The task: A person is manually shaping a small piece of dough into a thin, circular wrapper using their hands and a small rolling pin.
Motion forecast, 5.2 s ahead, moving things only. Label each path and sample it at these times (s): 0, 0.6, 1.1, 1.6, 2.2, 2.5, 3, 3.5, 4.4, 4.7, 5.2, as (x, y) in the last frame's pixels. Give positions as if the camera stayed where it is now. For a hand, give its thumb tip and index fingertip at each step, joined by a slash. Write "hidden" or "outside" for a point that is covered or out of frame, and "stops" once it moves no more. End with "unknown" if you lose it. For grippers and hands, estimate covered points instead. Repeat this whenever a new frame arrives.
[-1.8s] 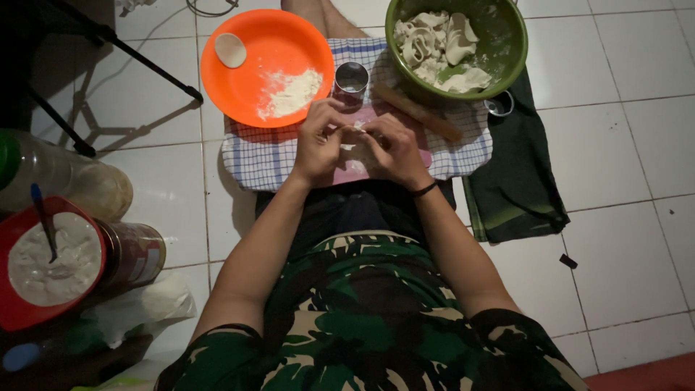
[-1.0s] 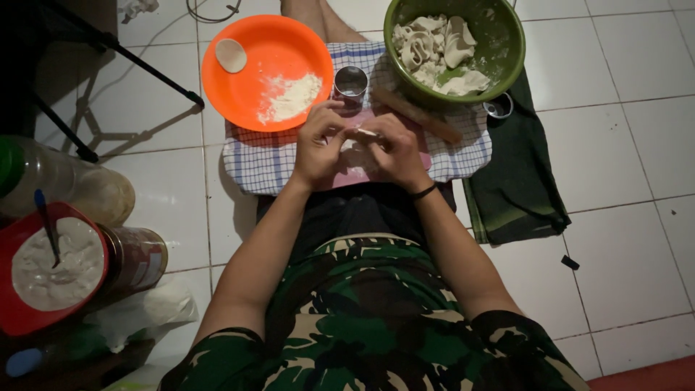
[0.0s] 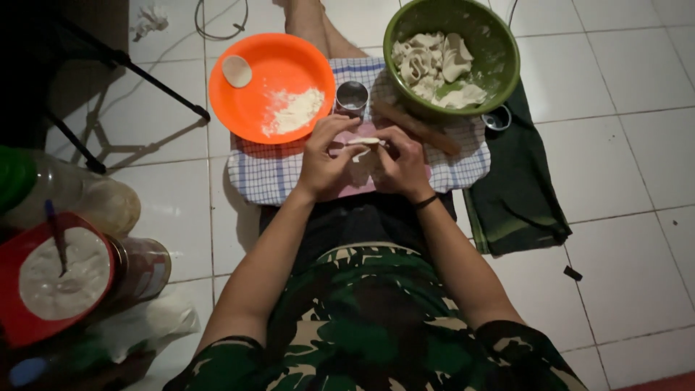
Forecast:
left hand: (366, 147)/(356, 120) (356, 136)/(354, 133) (356, 140)/(354, 135) (366, 145)/(361, 137) (365, 147)/(360, 135) (358, 139)/(355, 137) (356, 142)/(353, 144) (352, 143)/(352, 139) (358, 138)/(350, 138) (362, 144)/(358, 141) (361, 146)/(360, 133)

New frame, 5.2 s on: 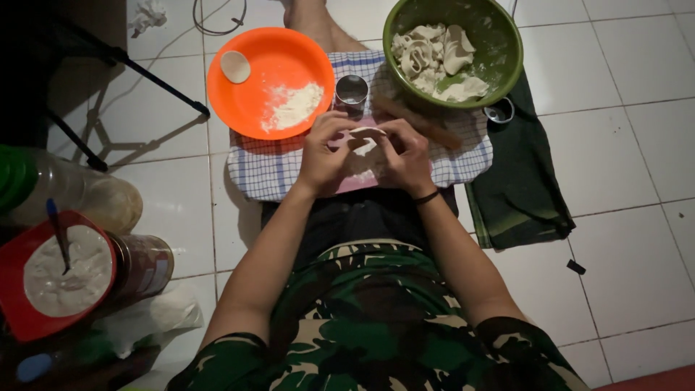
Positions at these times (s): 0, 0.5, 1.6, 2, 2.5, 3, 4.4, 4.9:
left hand: (361, 142)/(360, 128) (363, 138)/(358, 138) (355, 133)/(354, 134) (362, 141)/(356, 128) (365, 145)/(360, 137) (359, 140)/(357, 139) (374, 159)/(367, 146) (362, 143)/(362, 141)
right hand: (375, 132)/(373, 129) (368, 145)/(363, 141) (367, 144)/(365, 138) (371, 143)/(367, 136) (371, 145)/(364, 142) (376, 148)/(371, 146) (379, 135)/(379, 140) (374, 142)/(369, 138)

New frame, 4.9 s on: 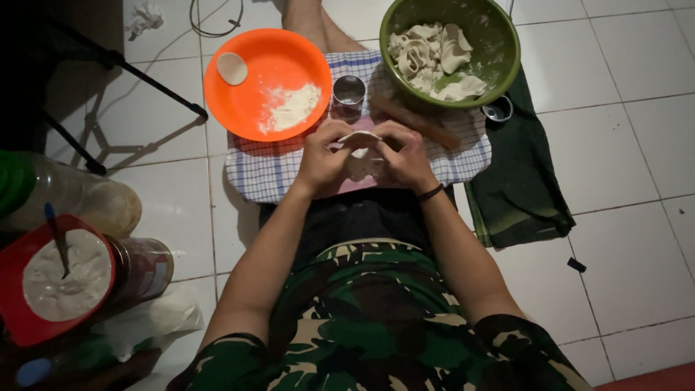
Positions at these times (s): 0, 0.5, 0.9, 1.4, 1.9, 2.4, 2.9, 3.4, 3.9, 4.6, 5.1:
left hand: (359, 142)/(359, 140) (352, 141)/(352, 139) (363, 138)/(359, 127) (360, 139)/(359, 133) (352, 144)/(364, 138) (356, 132)/(354, 128) (360, 132)/(359, 125) (358, 132)/(358, 127) (363, 139)/(363, 135) (362, 137)/(362, 132) (357, 131)/(354, 117)
right hand: (371, 140)/(366, 137) (367, 147)/(361, 138) (377, 129)/(374, 127) (363, 144)/(359, 131) (375, 151)/(367, 137) (372, 132)/(373, 120) (364, 137)/(367, 125) (370, 141)/(367, 134) (368, 149)/(368, 146) (364, 144)/(365, 140) (368, 136)/(368, 126)

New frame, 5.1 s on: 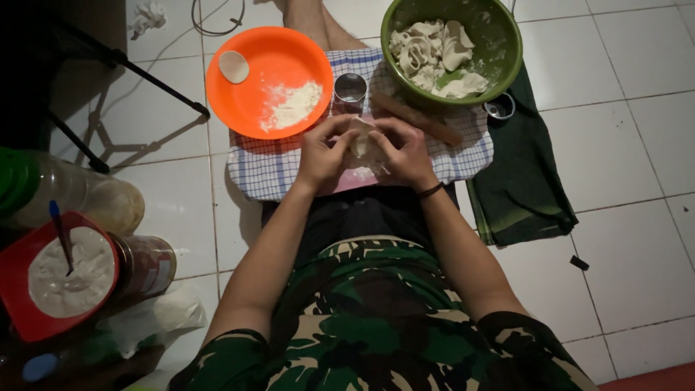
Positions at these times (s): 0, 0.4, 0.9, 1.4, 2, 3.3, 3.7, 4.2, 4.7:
left hand: (358, 128)/(355, 114) (357, 128)/(358, 123) (357, 129)/(361, 123) (358, 128)/(365, 122) (339, 116)/(349, 118) (359, 129)/(356, 119) (353, 131)/(358, 124) (352, 130)/(347, 114) (362, 127)/(362, 128)
right hand: (369, 133)/(369, 123) (359, 144)/(361, 118) (365, 135)/(366, 125) (365, 137)/(363, 129) (368, 130)/(369, 122) (362, 135)/(363, 118) (366, 141)/(363, 132) (364, 140)/(362, 132) (370, 135)/(369, 132)

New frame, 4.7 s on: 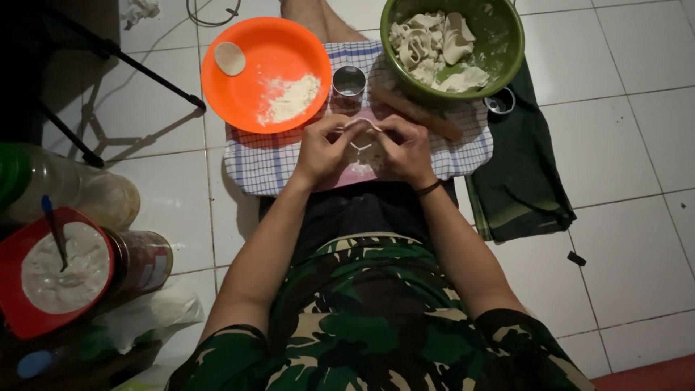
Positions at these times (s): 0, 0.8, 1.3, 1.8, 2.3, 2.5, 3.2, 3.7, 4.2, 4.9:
left hand: (361, 122)/(361, 122) (360, 125)/(359, 126) (359, 125)/(357, 109) (360, 122)/(361, 115) (362, 124)/(372, 124) (359, 121)/(366, 112) (363, 127)/(366, 115) (358, 113)/(359, 100) (353, 113)/(361, 104) (360, 120)/(365, 114)
right hand: (370, 130)/(369, 126) (374, 138)/(366, 128) (364, 136)/(361, 131) (365, 136)/(362, 131) (367, 131)/(364, 131) (366, 131)/(362, 128) (370, 133)/(364, 135) (367, 127)/(365, 122) (351, 132)/(355, 126) (354, 140)/(358, 128)

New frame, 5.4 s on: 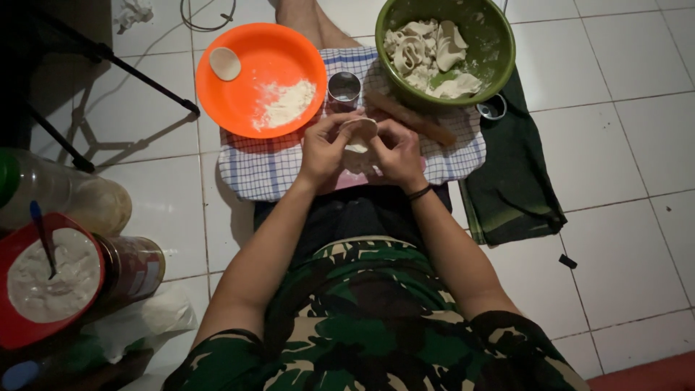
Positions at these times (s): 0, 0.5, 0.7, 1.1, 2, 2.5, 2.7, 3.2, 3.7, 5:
small round dough wrapper: (358, 131) (356, 127) (362, 130) (360, 113) (360, 123) (361, 133) (362, 129) (356, 135) (357, 128) (353, 130)
left hand: (359, 122)/(361, 115) (353, 120)/(353, 110) (356, 120)/(355, 116) (353, 115)/(350, 112) (350, 115)/(348, 108) (358, 121)/(356, 116) (362, 120)/(360, 109) (358, 122)/(359, 119) (361, 123)/(358, 104) (349, 124)/(349, 116)
right hand: (365, 131)/(363, 132) (366, 132)/(363, 124) (367, 129)/(364, 126) (367, 122)/(369, 116) (364, 128)/(375, 106) (365, 127)/(367, 125) (365, 128)/(368, 124) (361, 130)/(362, 125) (362, 127)/(365, 123) (363, 130)/(364, 113)

